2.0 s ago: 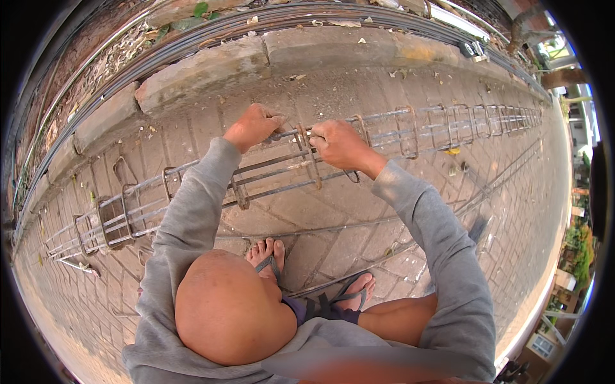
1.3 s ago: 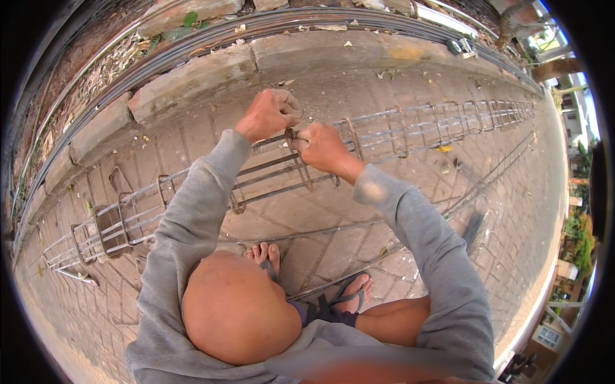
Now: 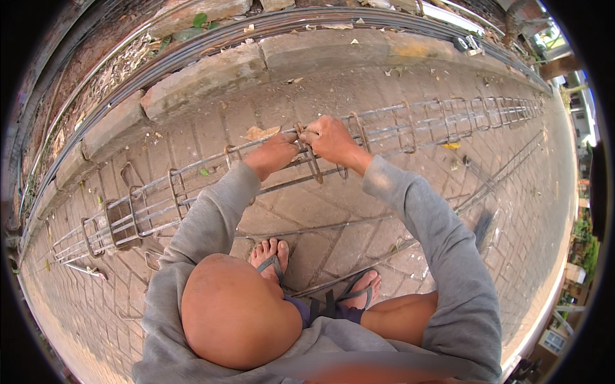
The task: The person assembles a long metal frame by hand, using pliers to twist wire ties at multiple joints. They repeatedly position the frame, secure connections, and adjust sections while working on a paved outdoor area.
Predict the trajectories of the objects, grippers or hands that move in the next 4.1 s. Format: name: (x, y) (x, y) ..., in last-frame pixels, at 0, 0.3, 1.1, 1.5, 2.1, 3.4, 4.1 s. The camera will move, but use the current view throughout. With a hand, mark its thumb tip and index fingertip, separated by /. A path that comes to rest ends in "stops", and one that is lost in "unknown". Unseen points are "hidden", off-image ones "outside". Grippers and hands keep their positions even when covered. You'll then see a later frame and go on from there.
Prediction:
thin wire tie: (299, 137) (301, 141) (299, 140) (301, 128) (304, 127) (290, 117) (303, 123)
left hand: (300, 147)/(302, 143) (299, 144)/(299, 148) (304, 149)/(295, 150) (295, 126)/(287, 127) (301, 127)/(295, 124) (299, 130)/(272, 109) (300, 130)/(290, 112)
right hand: (302, 137)/(312, 142) (302, 135)/(312, 142) (302, 136)/(311, 139) (307, 141)/(310, 141) (312, 120)/(314, 120) (294, 111)/(289, 107) (317, 110)/(331, 117)

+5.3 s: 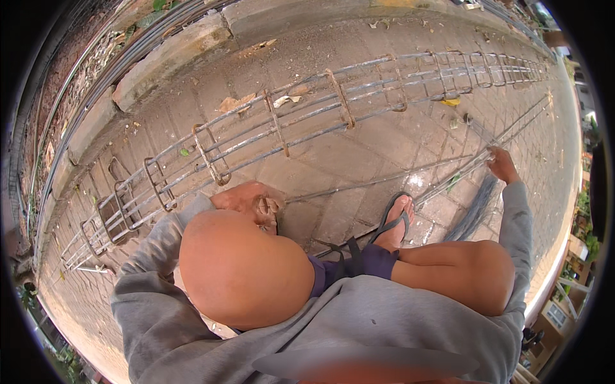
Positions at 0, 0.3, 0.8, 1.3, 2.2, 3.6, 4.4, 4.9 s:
long steel rebar cage: (276, 123) (276, 123) (250, 129) (268, 119) (309, 112) (310, 121) (318, 117) (321, 116)
long-handled steel pliers: (480, 134) (480, 129) (475, 129) (489, 169) (264, 51) (205, 84) (148, 142) (216, 89)
thin wire tie: (266, 93) (266, 93) (266, 93) (266, 93) (266, 93) (298, 90) (311, 93) (308, 91)
left hand: (273, 225)/(280, 209) (255, 227)/(249, 207) (253, 159)/(253, 154) (265, 127)/(268, 125) (276, 94)/(282, 85) (277, 89)/(290, 86) (279, 89)/(289, 89) (283, 91)/(291, 81)
right hand: (486, 164)/(488, 148) (479, 149)/(478, 123) (478, 145)/(475, 131) (478, 170)/(478, 170) (369, 12)/(305, 13) (361, 51)/(375, 35) (381, 142)/(381, 113) (392, 58)/(422, 35)

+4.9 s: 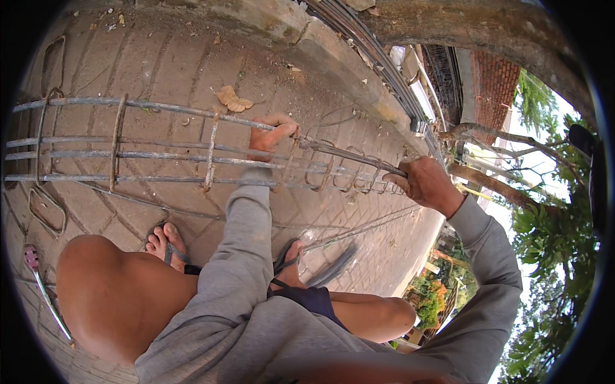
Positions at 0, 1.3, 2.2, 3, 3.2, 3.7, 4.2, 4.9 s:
long-handled steel pliers: (351, 156) (355, 159) (357, 156) (356, 176) (355, 172) (356, 227) (321, 224) (320, 221)
thin wire tie: hidden hidden hidden hidden hidden hidden (280, 216) (296, 213)
left hand: (290, 129)/(297, 124) (289, 126)/(290, 102) (290, 126)/(293, 107) (291, 127)/(296, 109) (288, 133)/(289, 103) (260, 178)/(271, 168) (289, 209)/(287, 210) (297, 204)/(296, 193)
right hand: (388, 180)/(409, 179) (391, 187)/(407, 183) (404, 186)/(413, 171) (396, 214)/(404, 227) (387, 207)/(396, 222) (383, 263)/(384, 279) (335, 248)/(330, 249) (300, 217)/(298, 211)

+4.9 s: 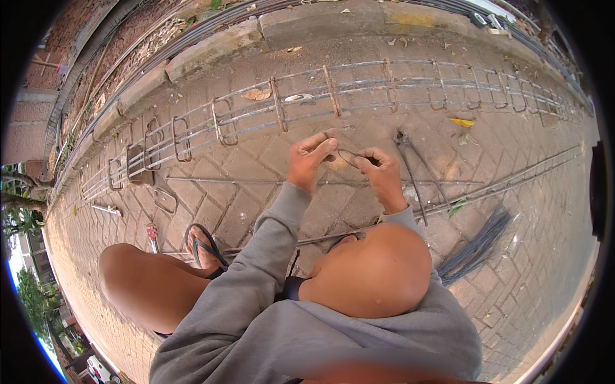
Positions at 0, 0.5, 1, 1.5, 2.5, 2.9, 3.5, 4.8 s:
thin wire tie: (347, 156) (316, 173) (276, 172) (335, 156) (294, 128) (292, 132) (288, 146) (287, 146)
left hand: (330, 141)/(334, 134) (296, 144)/(300, 142) (240, 134)/(246, 134) (284, 133)/(270, 121) (282, 125)/(280, 115) (277, 114)/(276, 111) (288, 138)/(288, 133) (292, 136)/(276, 124)
right hand: (355, 160)/(355, 156) (341, 193)/(343, 185) (312, 191)/(315, 185) (345, 167)/(344, 160) (311, 138)/(308, 133) (307, 142)/(304, 136) (292, 156)/(293, 153) (416, 178)/(434, 165)

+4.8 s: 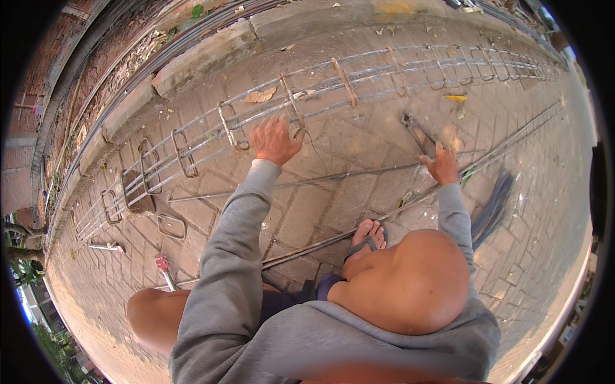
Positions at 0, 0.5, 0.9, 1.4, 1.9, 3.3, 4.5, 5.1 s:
long-handled steel pliers: (423, 139) (376, 172) (348, 155) (349, 159) (342, 155) (337, 165) (337, 172) (339, 164)
left hand: (304, 133)/(284, 123) (305, 132)/(288, 122) (305, 128)/(291, 124) (307, 130)/(290, 125) (301, 129)/(288, 125) (302, 130)/(286, 125) (297, 132)/(285, 126) (289, 138)/(289, 140)
right hand: (424, 157)/(438, 142) (384, 190)/(378, 169) (369, 180)/(345, 147) (372, 184)/(350, 152) (366, 181)/(345, 150) (351, 186)/(349, 158) (356, 204)/(361, 195) (362, 195)/(356, 169)

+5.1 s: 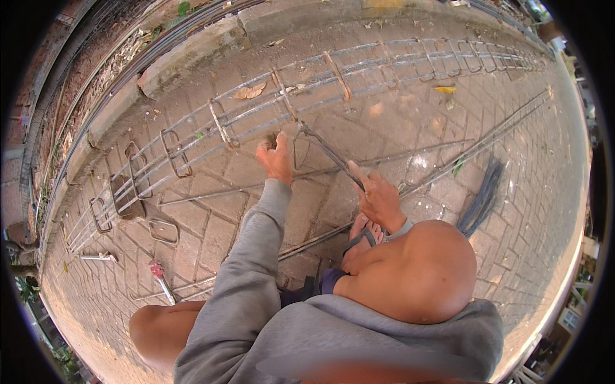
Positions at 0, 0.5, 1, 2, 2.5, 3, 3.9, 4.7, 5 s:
long steel rebar cage: (284, 96) (277, 100) (277, 104) (290, 103) (292, 103) (293, 103) (307, 101) (312, 97) (317, 94)
long-handled steel pliers: (333, 157) (324, 159) (318, 167) (337, 169) (329, 173) (341, 173) (355, 177) (357, 168) (359, 168)
thin wire tie: (295, 142) (289, 123) (286, 130) (301, 128) (307, 134) (308, 135) (321, 125) stops
left hand: (281, 133)/(280, 136) (278, 81)/(248, 66) (291, 83)/(273, 54) (281, 83)/(278, 74) (284, 93)/(285, 83) (279, 93)/(280, 90) (287, 86)/(287, 78) (283, 87)/(282, 82) (287, 85)/(287, 77)
right hand: (357, 188)/(350, 162) (353, 193)/(355, 173) (346, 203)/(348, 193) (354, 199)/(362, 201) (335, 195)/(339, 197) (344, 203)/(358, 190) (359, 219)/(363, 212) (369, 213)/(377, 201) (378, 212)/(377, 202)

